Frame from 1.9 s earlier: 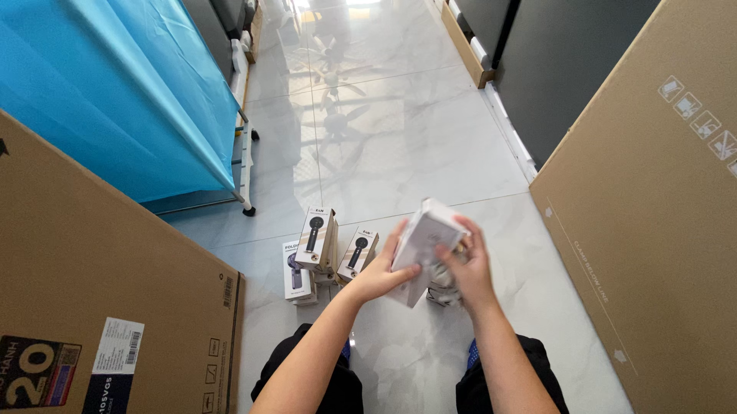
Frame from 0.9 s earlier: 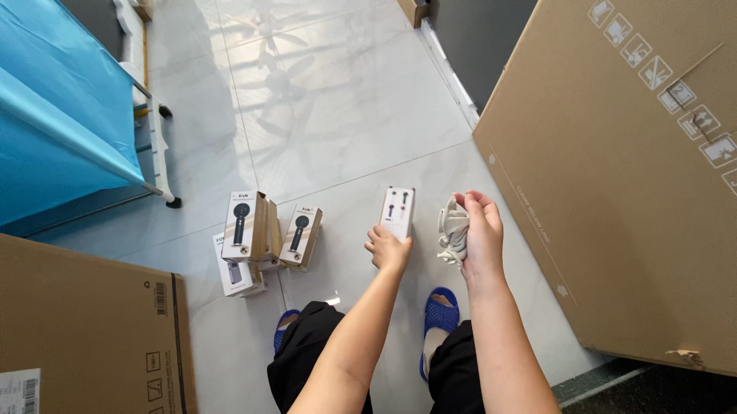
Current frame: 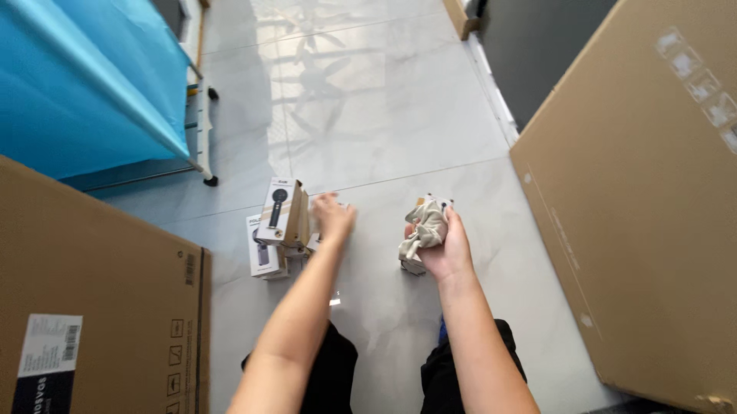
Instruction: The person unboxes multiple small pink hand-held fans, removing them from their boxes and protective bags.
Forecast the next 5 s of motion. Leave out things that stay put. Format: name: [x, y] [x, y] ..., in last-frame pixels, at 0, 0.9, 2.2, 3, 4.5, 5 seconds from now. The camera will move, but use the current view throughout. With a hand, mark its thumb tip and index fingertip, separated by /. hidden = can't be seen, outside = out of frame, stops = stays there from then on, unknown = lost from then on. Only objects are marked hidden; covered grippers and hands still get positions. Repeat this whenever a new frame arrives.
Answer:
white and tan fan box: [280, 210] [325, 186] [389, 223] [382, 228] stops
crumpled grey cloth: [425, 227] [396, 244] hidden hidden hidden hidden
left hand: [350, 208]/[333, 194] [323, 209]/[316, 201] [351, 207]/[362, 197] [362, 229]/[356, 216] [378, 242]/[371, 238] [376, 248]/[368, 240]
right hand: [449, 208]/[427, 207] [406, 209]/[397, 216] [381, 249]/[420, 206] [376, 255]/[408, 212] [368, 254]/[406, 219] [372, 256]/[408, 219]

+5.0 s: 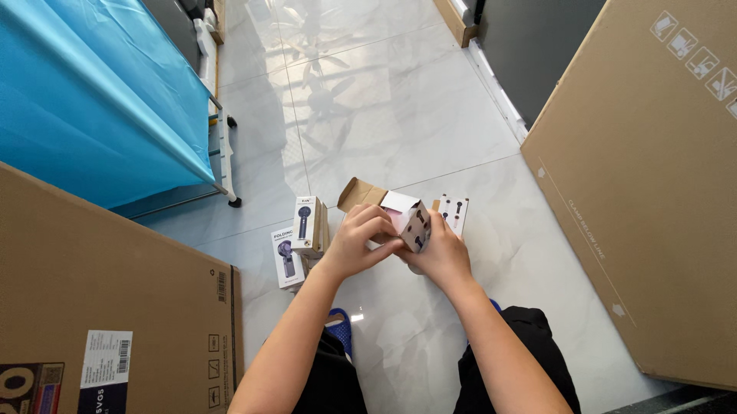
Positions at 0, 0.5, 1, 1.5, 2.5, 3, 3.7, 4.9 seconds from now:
white and tan fan box: [405, 223] [405, 224] [398, 236] [394, 243] [396, 239] [431, 247] [459, 223] [454, 224]
crumpled grey cloth: hidden hidden hidden hidden hidden hidden [468, 252] [396, 286]
pink hand-held fan: [393, 217] [393, 218] [385, 234] [382, 241] [386, 234] [349, 216] [378, 231] [369, 221]
translucent white plastic bag: [393, 217] [393, 218] [385, 234] [382, 241] [386, 234] [352, 216] [382, 232] [373, 227]
left hand: [398, 241]/[389, 234] [372, 214]/[387, 211] [376, 267]/[387, 211] [382, 268]/[394, 219] [387, 232]/[385, 227] [315, 186]/[320, 188] [370, 204]/[364, 204] [351, 210]/[347, 171]
right hand: [394, 253]/[425, 215] [398, 255]/[426, 212] [404, 261]/[415, 216] [397, 264]/[410, 220] [392, 268]/[415, 215] [429, 271]/[437, 220] [454, 216]/[494, 217] [375, 264]/[375, 253]

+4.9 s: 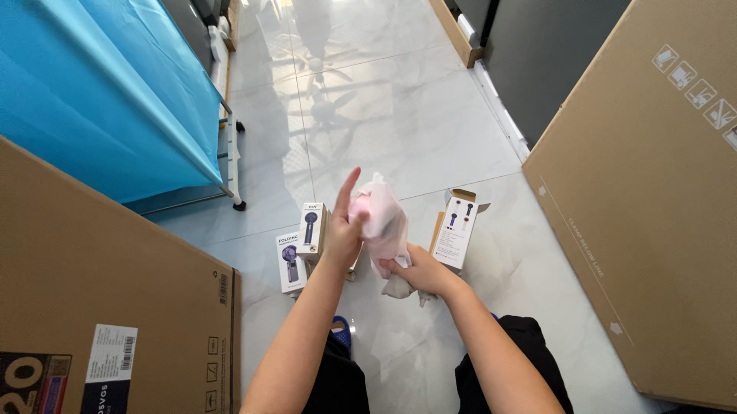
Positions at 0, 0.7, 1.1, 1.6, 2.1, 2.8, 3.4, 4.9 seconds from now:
crumpled grey cloth: [401, 286] [408, 263] [431, 245] [410, 272] [446, 223] [456, 222] [446, 246] [471, 210]
pink hand-held fan: [379, 222] [381, 213] [398, 212] [383, 199] [434, 218] [461, 267] [447, 219] [440, 213]
translucent white plastic bag: [382, 228] [393, 229] [398, 239] [385, 241] [424, 272] [421, 304] [428, 264] [431, 259]
left hand: [365, 208]/[361, 172] [397, 228]/[399, 222] [404, 231]/[403, 220] [389, 217]/[391, 199] [430, 243]/[425, 212] [444, 281]/[450, 238] [432, 232]/[423, 225] [437, 240]/[428, 220]
right hand: [382, 264]/[381, 254] [395, 249]/[402, 236] [424, 224]/[428, 214] [396, 261]/[394, 253] [457, 213]/[470, 207] [465, 205]/[447, 206] [454, 206]/[435, 194] [475, 211]/[486, 192]

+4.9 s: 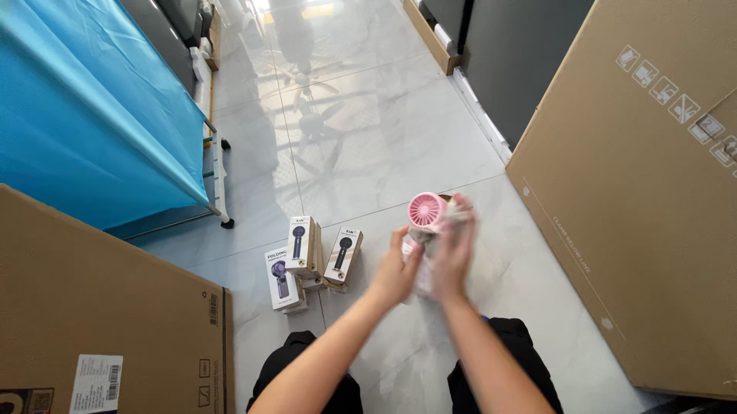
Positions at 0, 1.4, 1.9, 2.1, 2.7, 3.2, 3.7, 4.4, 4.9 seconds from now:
crumpled grey cloth: [453, 219] [423, 255] [428, 271] [431, 275] [423, 273] [413, 271] [413, 266] [413, 268] [430, 259]
pink hand-held fan: [424, 223] [401, 223] [397, 252] [406, 248] [394, 247] [385, 256] [356, 258] [368, 263] [375, 268]
translucent white plastic bag: [418, 269] [396, 277] [378, 279] [383, 278] [375, 273] [373, 277] [357, 277] [372, 278] [382, 270]
left hand: [423, 250]/[414, 230] [390, 244]/[391, 239] [367, 245]/[381, 246] [365, 263]/[369, 233] [379, 248]/[380, 224] [381, 246]/[384, 222] [338, 223]/[361, 223] [350, 224]/[370, 227] [370, 240]/[382, 233]
right hand: [456, 220]/[466, 200] [431, 229]/[417, 223] [410, 257]/[413, 229] [421, 247]/[424, 225] [411, 247]/[414, 227] [392, 264]/[396, 235] [400, 260]/[395, 238] [398, 255]/[402, 250] [428, 227]/[427, 226]

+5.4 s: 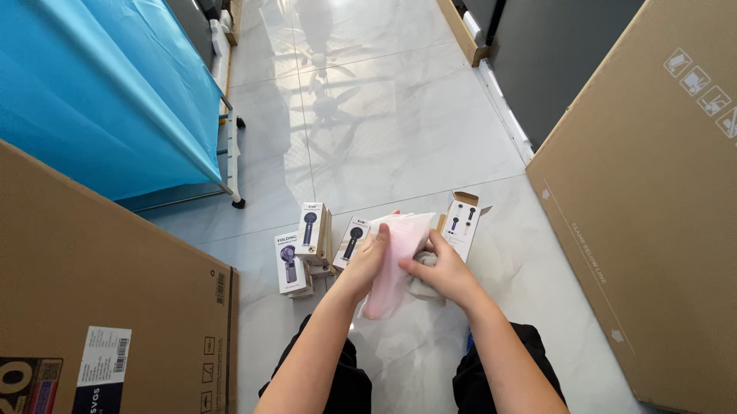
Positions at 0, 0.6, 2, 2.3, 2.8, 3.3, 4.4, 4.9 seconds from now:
white and tan fan box: [459, 229] [459, 229] [459, 229] [459, 229] [459, 229] [459, 229] [462, 223] [455, 198]
crumpled grey cloth: [424, 279] [453, 262] [447, 268] [447, 269] [420, 279] [415, 277] [534, 252] [558, 254]
pink hand-held fan: [395, 259] [445, 215] [427, 227] [428, 227] [406, 248] [419, 235] [548, 214] [564, 206]
translucent white plastic bag: [396, 262] [442, 219] [424, 230] [425, 230] [404, 253] [419, 236] [543, 215] [564, 207]
left hand: [381, 222]/[398, 215] [398, 259]/[396, 242] [366, 227]/[366, 233] [375, 234]/[372, 237] [395, 239]/[403, 219] [404, 219]/[415, 216] [456, 261]/[431, 224] [418, 236]/[401, 191]
right hand: [400, 265]/[408, 233] [464, 219]/[469, 203] [446, 235]/[454, 205] [442, 236]/[449, 206] [399, 270]/[410, 236] [403, 255]/[426, 219] [574, 220]/[568, 216] [606, 231]/[566, 223]

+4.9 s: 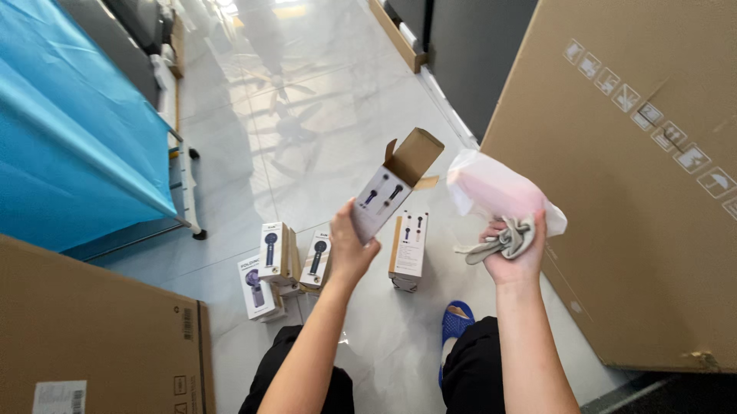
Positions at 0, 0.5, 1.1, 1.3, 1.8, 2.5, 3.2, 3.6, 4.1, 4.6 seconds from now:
white and tan fan box: [382, 201] [329, 232] [318, 240] [315, 241] [309, 246] [336, 235] [300, 251] [277, 258] [281, 258] [290, 259]
crumpled grey cloth: [506, 239] [456, 245] [423, 263] [422, 260] [423, 257] [402, 251] [388, 254] [375, 276] stops
pink hand-held fan: [504, 193] [451, 197] [416, 220] [413, 221] [404, 207] [393, 190] [350, 226] hidden hidden hidden
translucent white plastic bag: [504, 194] [447, 200] [418, 217] [416, 217] [403, 208] [396, 191] [353, 225] [337, 236] [343, 235] [338, 240]
left hand: [375, 240]/[351, 199] [328, 258]/[315, 220] [339, 264]/[336, 225] [340, 265]/[336, 225] [345, 266]/[336, 225] [381, 268]/[352, 226] [341, 244]/[338, 215] [335, 246]/[336, 214] [340, 250]/[334, 211] [327, 243]/[337, 220]
right hand: [543, 212]/[509, 209] [481, 212]/[470, 196] [408, 239]/[420, 206] [411, 233]/[420, 208] [407, 237]/[411, 226] [384, 237]/[428, 199] [363, 265]/[393, 222] [356, 281]/[361, 237] [361, 279]/[365, 239] [365, 284]/[362, 246]

